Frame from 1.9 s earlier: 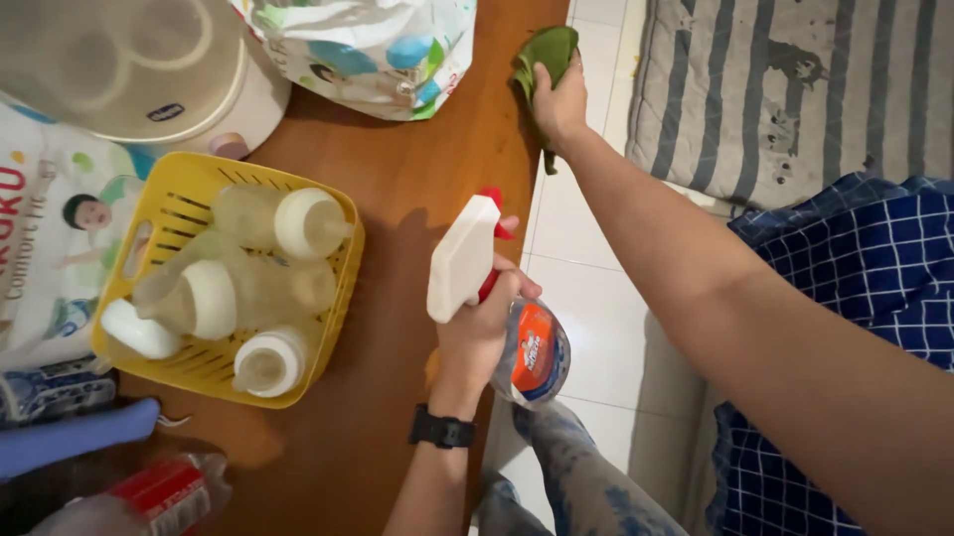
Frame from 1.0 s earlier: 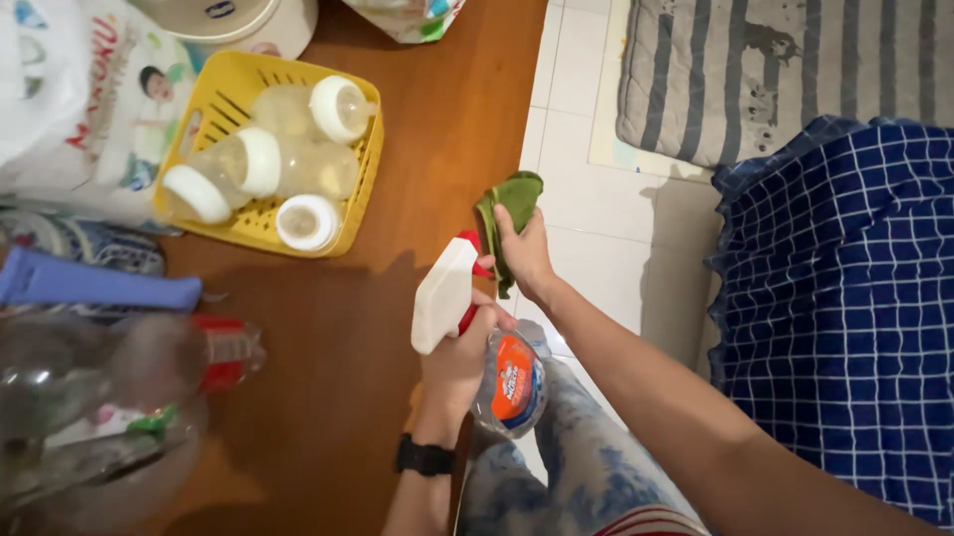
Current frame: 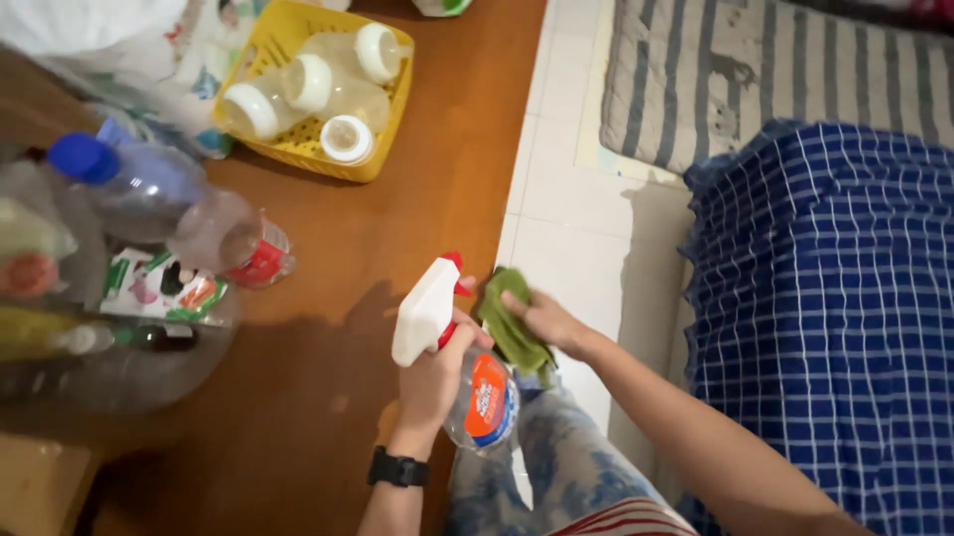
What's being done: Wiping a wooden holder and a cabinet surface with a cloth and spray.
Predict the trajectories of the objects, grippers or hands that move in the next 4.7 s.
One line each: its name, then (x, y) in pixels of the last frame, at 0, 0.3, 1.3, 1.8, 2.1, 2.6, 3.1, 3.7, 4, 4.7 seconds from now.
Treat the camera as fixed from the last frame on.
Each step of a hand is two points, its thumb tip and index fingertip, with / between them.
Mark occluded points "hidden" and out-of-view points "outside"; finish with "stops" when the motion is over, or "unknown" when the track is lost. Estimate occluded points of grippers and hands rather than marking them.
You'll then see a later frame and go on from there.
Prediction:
spray bottle with white and red trigger head: (462, 362) (404, 382) outside outside outside outside outside outside outside outside
green cleaning cloth: (513, 319) (452, 200) (321, 354) (313, 443) outside outside outside outside outside outside
left hand: (468, 326)/(477, 310) (405, 344)/(396, 305) outside outside outside outside outside outside outside outside
right hand: (504, 294)/(500, 298) (435, 222)/(434, 187) (323, 400)/(277, 384) (344, 455)/(306, 482) outside outside outside outside outside outside

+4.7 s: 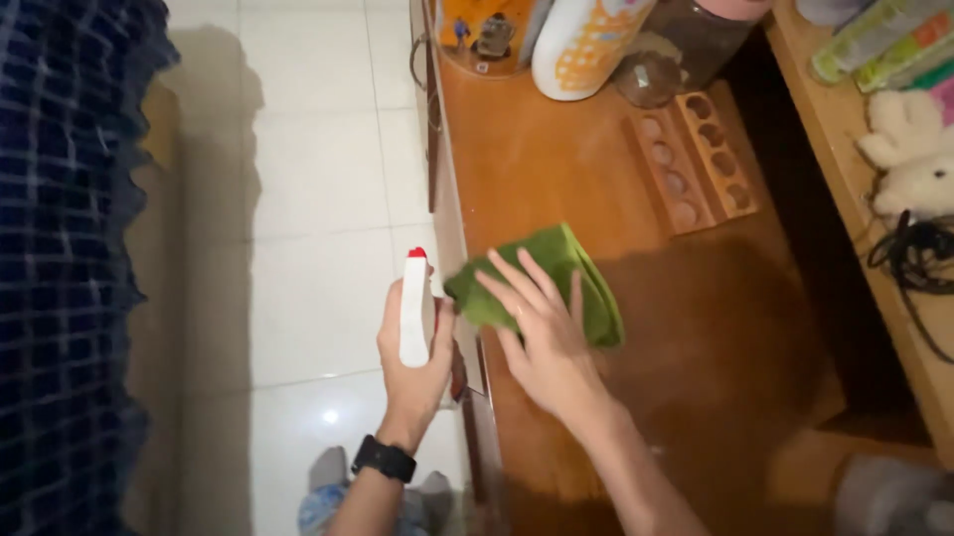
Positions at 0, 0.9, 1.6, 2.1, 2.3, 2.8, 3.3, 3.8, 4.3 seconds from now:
spray bottle with white and red trigger head: (426, 328) (390, 344) (370, 350) (398, 344) (389, 348) (402, 350) (396, 359) (375, 360) (374, 349)
green cleaning cloth: (537, 289) (541, 270) (463, 301) (470, 242) (468, 263) (463, 268) (483, 260) (513, 237) (508, 319)
left hand: (446, 302)/(429, 272) (420, 320)/(406, 303) (404, 320)/(397, 297) (417, 345)/(406, 324) (407, 347)/(399, 317) (419, 351)/(411, 331) (414, 356)/(405, 328) (395, 359)/(389, 331) (393, 349)/(389, 325)
right hand: (506, 333)/(481, 280) (503, 322)/(503, 308) (467, 247)/(451, 259) (515, 240)/(478, 226) (519, 257)/(480, 242) (509, 257)/(471, 245) (527, 230)/(482, 228) (508, 275)/(502, 248) (504, 353)/(498, 336)

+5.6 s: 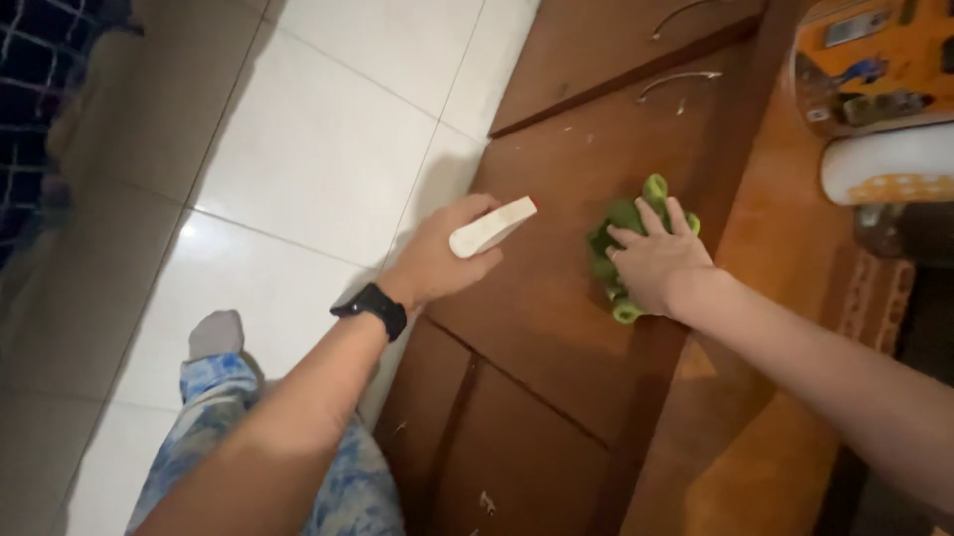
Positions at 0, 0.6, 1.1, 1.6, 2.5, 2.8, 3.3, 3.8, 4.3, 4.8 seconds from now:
spray bottle with white and red trigger head: (474, 238) (486, 239) (485, 243) (487, 249) (501, 258) (514, 262) (520, 255) (517, 254) (527, 257) (512, 250)
green cleaning cloth: (638, 246) (646, 154) (561, 258) (630, 245) (600, 302) (684, 205) (730, 28) (644, 251) (659, 219) (664, 51)
left hand: (497, 251)/(502, 223) (507, 250)/(512, 226) (515, 250)/(515, 230) (507, 260)/(512, 232) (524, 272)/(531, 242) (535, 277)/(543, 247) (543, 269)/(548, 238) (541, 269)/(549, 238) (555, 270)/(560, 242) (539, 263)/(544, 237)
right hand: (636, 294)/(610, 252) (626, 188)/(620, 145) (552, 299)/(532, 272) (642, 287)/(599, 265) (584, 362)/(575, 334) (649, 264)/(647, 238) (675, 95)/(685, 63) (583, 284)/(611, 266) (616, 261)/(612, 217) (633, 66)/(617, 42)

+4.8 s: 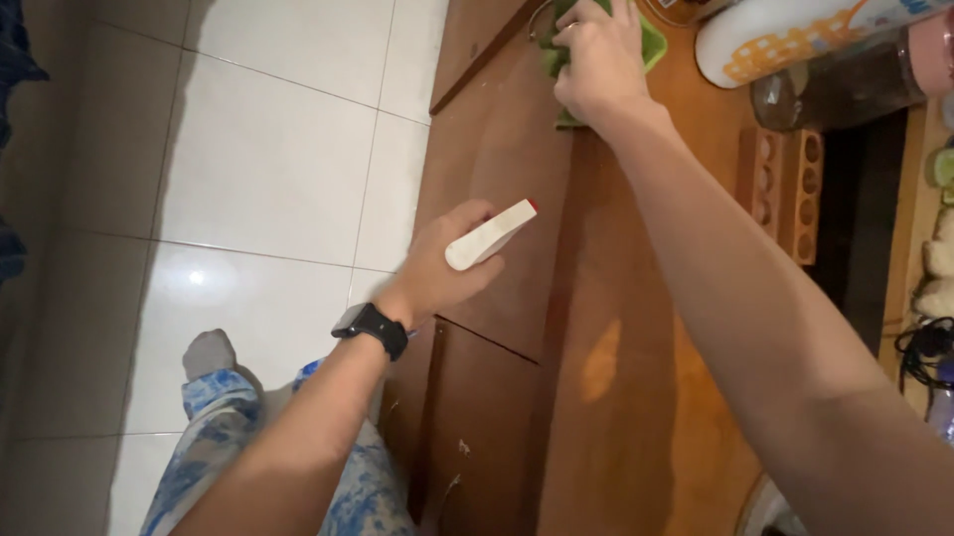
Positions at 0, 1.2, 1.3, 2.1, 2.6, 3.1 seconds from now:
spray bottle with white and red trigger head: (471, 249) (433, 271) (430, 269) (403, 268) (389, 263) (390, 256)
green cleaning cloth: (602, 48) (599, 148) (582, 154) (501, 175) (485, 196) (483, 198)
left hand: (497, 258)/(500, 234) (458, 273)/(461, 242) (456, 273)/(458, 237) (427, 265)/(427, 233) (413, 262)/(411, 226) (416, 258)/(414, 221)
right hand: (576, 64)/(558, 44) (565, 179)/(573, 130) (550, 188)/(554, 142) (474, 203)/(475, 176) (480, 210)/(487, 191) (462, 238)/(459, 214)

